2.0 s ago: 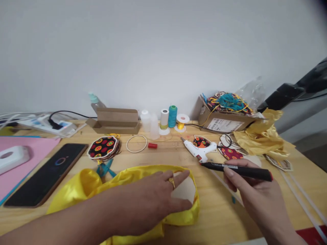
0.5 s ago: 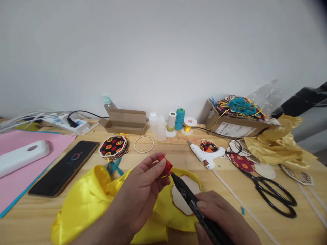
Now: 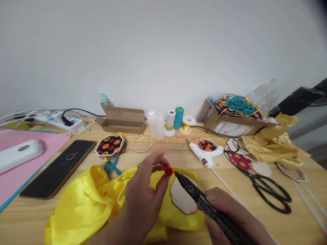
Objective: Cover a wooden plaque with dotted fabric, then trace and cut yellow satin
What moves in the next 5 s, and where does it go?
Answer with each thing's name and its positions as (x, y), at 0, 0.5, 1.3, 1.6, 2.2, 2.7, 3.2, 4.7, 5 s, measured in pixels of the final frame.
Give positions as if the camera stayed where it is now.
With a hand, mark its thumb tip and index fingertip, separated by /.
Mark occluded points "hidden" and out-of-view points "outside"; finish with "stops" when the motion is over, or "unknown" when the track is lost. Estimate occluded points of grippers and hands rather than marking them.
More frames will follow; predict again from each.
black marker pen: (205, 209) (214, 211) (207, 204) (207, 207) (258, 177) (244, 173) stops
red marker cap: (168, 170) (173, 176) (179, 186) (182, 193) (232, 162) (227, 161) stops
scalloped wooden plaque: (184, 194) (184, 194) (184, 194) (184, 194) (184, 194) (184, 194) (186, 192) (188, 193) (213, 202)
bright yellow satin cloth: (115, 201) (115, 201) (115, 201) (115, 201) (115, 201) (115, 201) (115, 201) (127, 198) (123, 200)
left hand: (164, 171)/(163, 154) (166, 178)/(175, 164) (166, 190)/(181, 182) (174, 195)/(186, 190) (152, 193)/(159, 174) (161, 209)/(169, 199) (162, 179)/(168, 166) (172, 221)/(172, 222) (156, 208)/(164, 205)

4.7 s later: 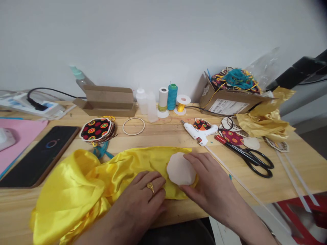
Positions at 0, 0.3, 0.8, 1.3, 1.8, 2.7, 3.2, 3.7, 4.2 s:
scalloped wooden plaque: (181, 169) (206, 175) (218, 166) (228, 160) (206, 174) (193, 162) stops
bright yellow satin cloth: (115, 180) (113, 182) (114, 179) (118, 182) (123, 178) (133, 173) (141, 167) (155, 168) (144, 161)
black scissors: (251, 158) (251, 158) (251, 158) (251, 158) (251, 158) (251, 158) (251, 158) (251, 158) (260, 163)
left hand: (166, 195)/(167, 195) (151, 186)/(159, 182) (148, 182)/(151, 176) (165, 182)/(170, 178) (124, 148)/(128, 142) (136, 124)/(133, 124) (128, 145)/(132, 145) (159, 157)/(164, 152) (142, 142)/(148, 133)
right hand: (186, 182)/(184, 158) (208, 185)/(206, 162) (219, 178)/(223, 156) (232, 172)/(238, 151) (209, 183)/(210, 158) (176, 154)/(171, 142) (178, 134)/(176, 141) (171, 140)/(172, 149) (243, 135)/(239, 139)

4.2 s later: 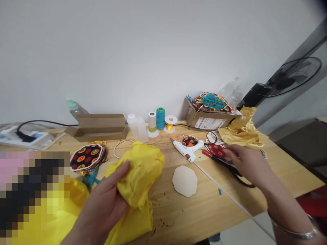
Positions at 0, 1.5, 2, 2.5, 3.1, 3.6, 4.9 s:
black marker pen: (220, 161) hidden (219, 168) stops
bright yellow satin cloth: (135, 187) (125, 190) (127, 188) (130, 185) (130, 185) (126, 181) (121, 174)
black scissors: (240, 176) hidden hidden (225, 175) (197, 156) (184, 187) (191, 144)
white hot glue gun: (188, 150) (188, 150) (188, 150) (188, 150) (188, 150) (188, 150) (185, 140)
left hand: (133, 167)/(139, 157) (109, 161)/(131, 152) (108, 162)/(128, 151) (110, 162)/(128, 150) (107, 162)/(131, 152) (100, 161)/(125, 148) (95, 160)/(117, 145)

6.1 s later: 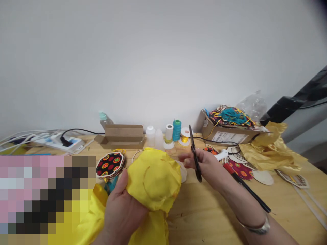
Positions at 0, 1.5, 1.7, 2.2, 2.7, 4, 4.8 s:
bright yellow satin cloth: (152, 187) (154, 179) (154, 178) (153, 176) (154, 176) (157, 178) (158, 179)
black scissors: (195, 157) (200, 166) (197, 170) (194, 180) (190, 182) hidden (194, 188)
left hand: (124, 169)/(148, 159) (157, 164)/(157, 155) (155, 163)/(155, 154) (152, 163)/(156, 156) (152, 163)/(158, 158) (155, 165)/(160, 160) (156, 165)/(160, 160)
right hand: (180, 162)/(182, 160) (184, 171)/(194, 169) (184, 176)/(191, 173) (183, 184)/(191, 187) (177, 187)/(185, 191) unknown

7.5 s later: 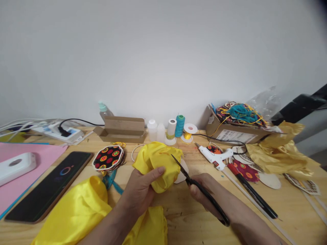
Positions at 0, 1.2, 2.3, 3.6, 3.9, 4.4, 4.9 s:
left hand: (166, 165)/(162, 149) (165, 165)/(164, 154) (169, 170)/(167, 158) (163, 163)/(160, 152) (164, 164)/(162, 158) stops
right hand: (188, 186)/(199, 199) (181, 195)/(201, 196) (184, 195)/(202, 200) (182, 198)/(201, 200) (184, 197)/(201, 202) (184, 198)/(201, 202) (181, 198)/(201, 199)

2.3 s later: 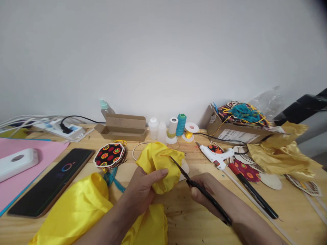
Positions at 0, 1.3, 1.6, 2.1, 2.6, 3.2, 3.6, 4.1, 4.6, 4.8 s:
left hand: (170, 168)/(169, 156) (165, 161)/(162, 151) (165, 162)/(163, 156) (169, 166)/(166, 156) (168, 165)/(165, 156) (166, 163)/(164, 155) (169, 165)/(165, 156) (169, 165)/(166, 159) (168, 164)/(165, 157) (166, 163)/(164, 155)
right hand: (186, 193)/(203, 199) (183, 196)/(202, 199) (185, 196)/(201, 201) (185, 196)/(202, 200) (182, 196)/(202, 198) (183, 200)/(200, 202) (184, 201)/(199, 202) (186, 199)/(200, 202) (180, 202)/(199, 201) (182, 204)/(201, 202)

